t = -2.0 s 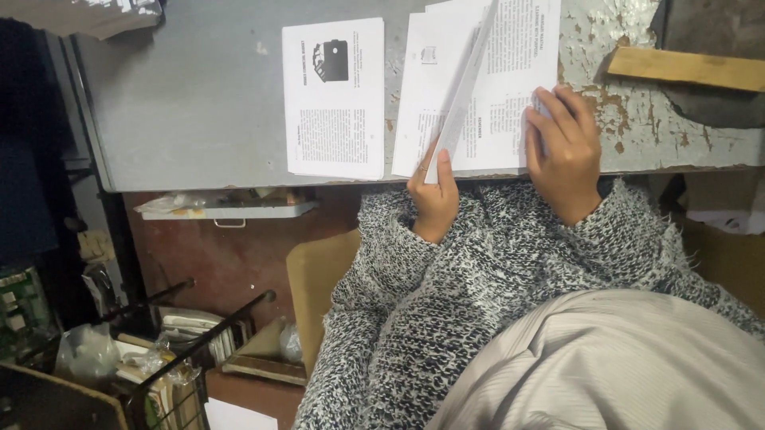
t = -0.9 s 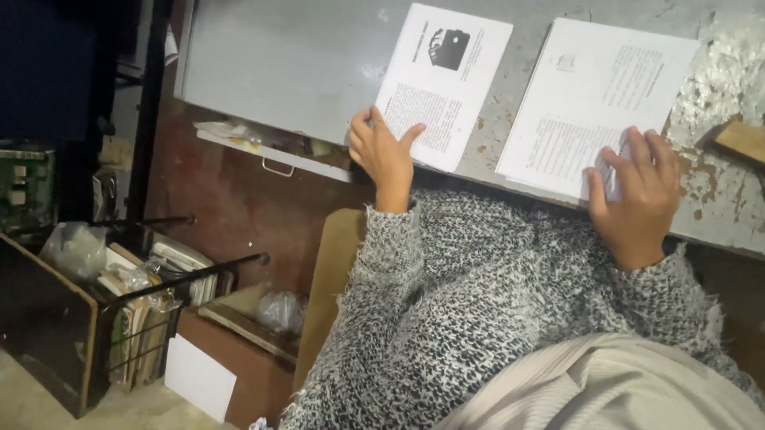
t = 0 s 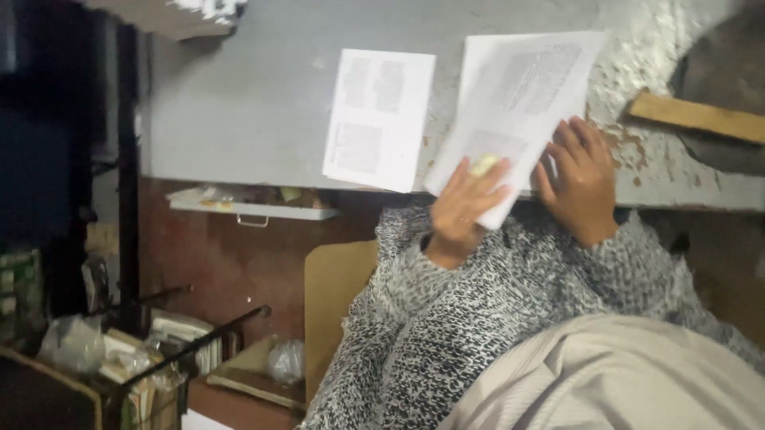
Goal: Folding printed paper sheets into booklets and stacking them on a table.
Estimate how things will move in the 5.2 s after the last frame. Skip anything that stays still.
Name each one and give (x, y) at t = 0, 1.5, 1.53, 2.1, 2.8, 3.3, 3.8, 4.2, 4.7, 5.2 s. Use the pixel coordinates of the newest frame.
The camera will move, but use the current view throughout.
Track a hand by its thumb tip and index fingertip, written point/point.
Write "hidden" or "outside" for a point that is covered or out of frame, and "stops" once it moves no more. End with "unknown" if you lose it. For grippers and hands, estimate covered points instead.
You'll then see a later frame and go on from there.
folded printed sheet with wallet picture: (516, 122) (523, 105) (523, 105) (523, 105) (523, 105) hidden hidden hidden hidden hidden
folded printed sheet with umbrella picture: (379, 119) (379, 119) (379, 119) (378, 115) (377, 112) (517, 108) (506, 110) (525, 109) (533, 106) (533, 106)
folded sheet titled "The Power of": hidden hidden hidden hidden hidden (381, 123) (381, 123) (381, 123) (383, 122) (387, 140)
left hand: (496, 190)/(507, 182) (452, 163)/(442, 132) (421, 155)/(404, 131) (363, 154)/(321, 144) (341, 151)/(330, 150) (507, 178)/(536, 160) (503, 177)/(532, 163) (568, 205)/(568, 169) (367, 159)/(328, 154) (341, 198)/(325, 199)
right hand: (529, 158)/(542, 139) (531, 159)/(536, 144) (528, 159)/(534, 144) (524, 153)/(529, 142) (532, 155)/(535, 144) (551, 152)/(548, 142) (555, 149)/(553, 145) (583, 178)/(590, 131) (531, 153)/(531, 152) (532, 155)/(534, 154)

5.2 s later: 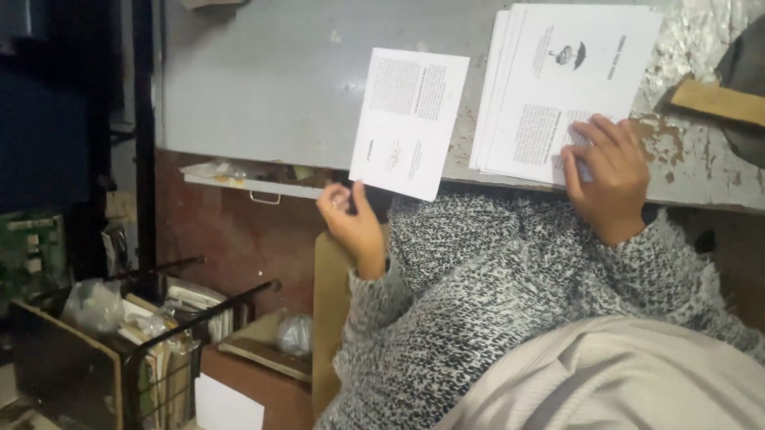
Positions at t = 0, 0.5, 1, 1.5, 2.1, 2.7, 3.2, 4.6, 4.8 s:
folded sheet titled "The Power of": (409, 123) (394, 111) (556, 116) (558, 113) (553, 114) (549, 115) (556, 144) (551, 132) (555, 117)
left hand: (359, 182)/(343, 182) (372, 170)/(359, 166) (516, 175)/(533, 165) (513, 173)/(535, 165) (461, 187)/(468, 197) (482, 195)/(487, 190) (479, 190)/(483, 192) (509, 211)/(472, 178) (523, 205)/(470, 171)
right hand: (564, 148)/(566, 147) (565, 150)/(573, 154) (569, 157)/(576, 158) (580, 162)/(583, 154) (572, 163)/(581, 144) (492, 199)/(492, 190) (645, 186)/(640, 181) (571, 217)/(582, 200) (551, 226)/(559, 207)

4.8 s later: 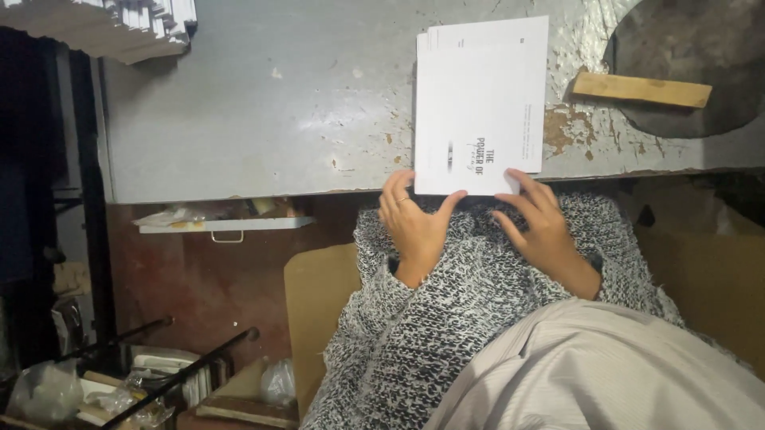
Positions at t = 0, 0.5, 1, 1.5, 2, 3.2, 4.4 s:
folded sheet titled "The Power of": (478, 117) (482, 112) (486, 117) (509, 124) (542, 146) (483, 146) (494, 111)
left hand: (464, 197)/(412, 174) (426, 196)/(415, 183) (462, 191)/(456, 194) (518, 230)/(494, 181) (552, 244)/(539, 182) (433, 182)/(428, 216) (512, 196)/(509, 153)
right hand: (494, 213)/(497, 195) (483, 205)/(489, 181) (470, 203)/(497, 155) (528, 204)/(515, 179) (529, 220)/(577, 199) (463, 190)/(458, 152) (539, 163)/(599, 130)

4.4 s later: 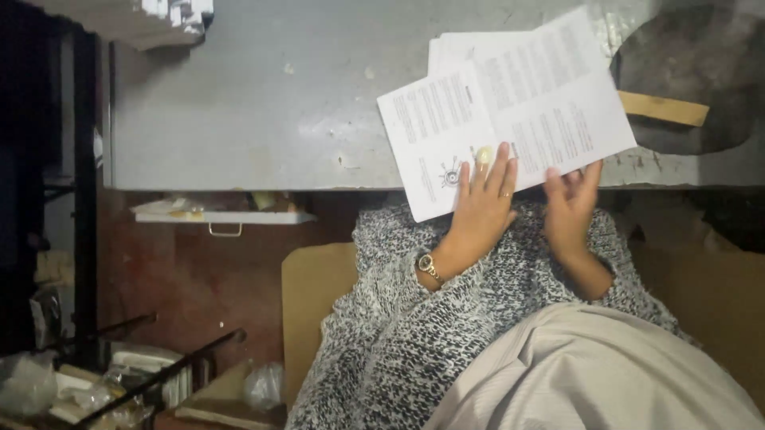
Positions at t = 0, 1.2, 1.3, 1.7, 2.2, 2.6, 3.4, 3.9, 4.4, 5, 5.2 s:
folded sheet titled "The Power of": (502, 119) (470, 137) (473, 135) (479, 151) (441, 177) (437, 172) (456, 179) (454, 193) stops
left hand: (515, 202)/(515, 160) (406, 183)/(399, 180) (414, 188)/(400, 190) (423, 184)/(415, 166) (404, 185)/(408, 173) (417, 192)/(407, 185) (410, 209)/(403, 201) (400, 212)/(394, 206) (406, 208)/(400, 206) (411, 207)/(406, 202) (412, 207)/(407, 202)
right hand: (543, 171)/(602, 142) (503, 165)/(510, 138) (505, 164)/(514, 138) (520, 182)/(534, 161) (483, 198)/(468, 183) (486, 210)/(466, 182) (515, 183)/(521, 163) (525, 204)/(523, 190) (522, 214)/(525, 206) stops

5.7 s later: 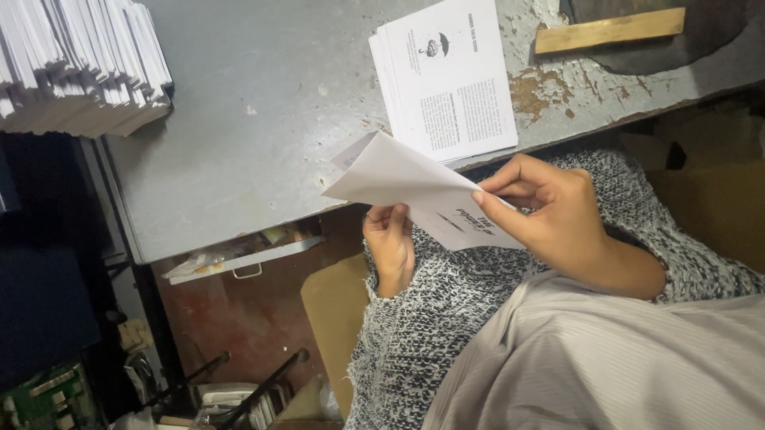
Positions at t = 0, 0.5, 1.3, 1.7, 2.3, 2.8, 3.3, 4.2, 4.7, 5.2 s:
folded sheet titled "The Power of": (424, 190) (445, 168) (454, 126) (449, 117) (444, 113) (439, 98) (442, 91) stops
left hand: (399, 206)/(392, 203) (404, 195)/(395, 192) (414, 148)/(397, 137) (416, 144)/(395, 134) (412, 140)/(389, 131) (410, 124)/(387, 120) (410, 114)/(392, 110) (401, 113)/(387, 108) (395, 115)/(389, 108) (395, 119)/(389, 110)
right hand: (477, 196)/(479, 188) (498, 162)/(499, 151) (507, 96)/(509, 92) (503, 96)/(504, 91) (498, 88)/(499, 84) (497, 76)/(500, 70) (495, 73)/(497, 67) (502, 74)/(497, 67) (482, 67)/(487, 69) (485, 68)/(489, 63)

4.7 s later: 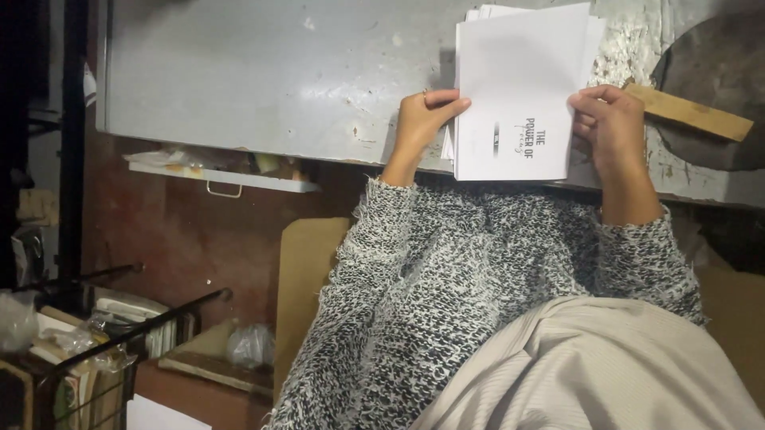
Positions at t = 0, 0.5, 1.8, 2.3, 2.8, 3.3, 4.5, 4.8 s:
folded sheet titled "The Power of": (518, 98) (517, 96) (504, 89) (506, 83) (503, 87) (503, 89) (517, 100) (516, 103)
left hand: (467, 102)/(459, 92) (465, 106)/(458, 94) (457, 93)/(422, 52) (456, 98)/(462, 43) (524, 118)/(560, 94) (513, 112)/(532, 90) (455, 100)/(454, 87) (459, 111)/(451, 93)
right hand: (569, 96)/(574, 100) (569, 98)/(576, 95) (557, 92)/(565, 86) (556, 89)/(558, 84) (552, 87)/(559, 86) (555, 93)/(557, 88) (573, 100)/(581, 91) (574, 100)/(581, 92)

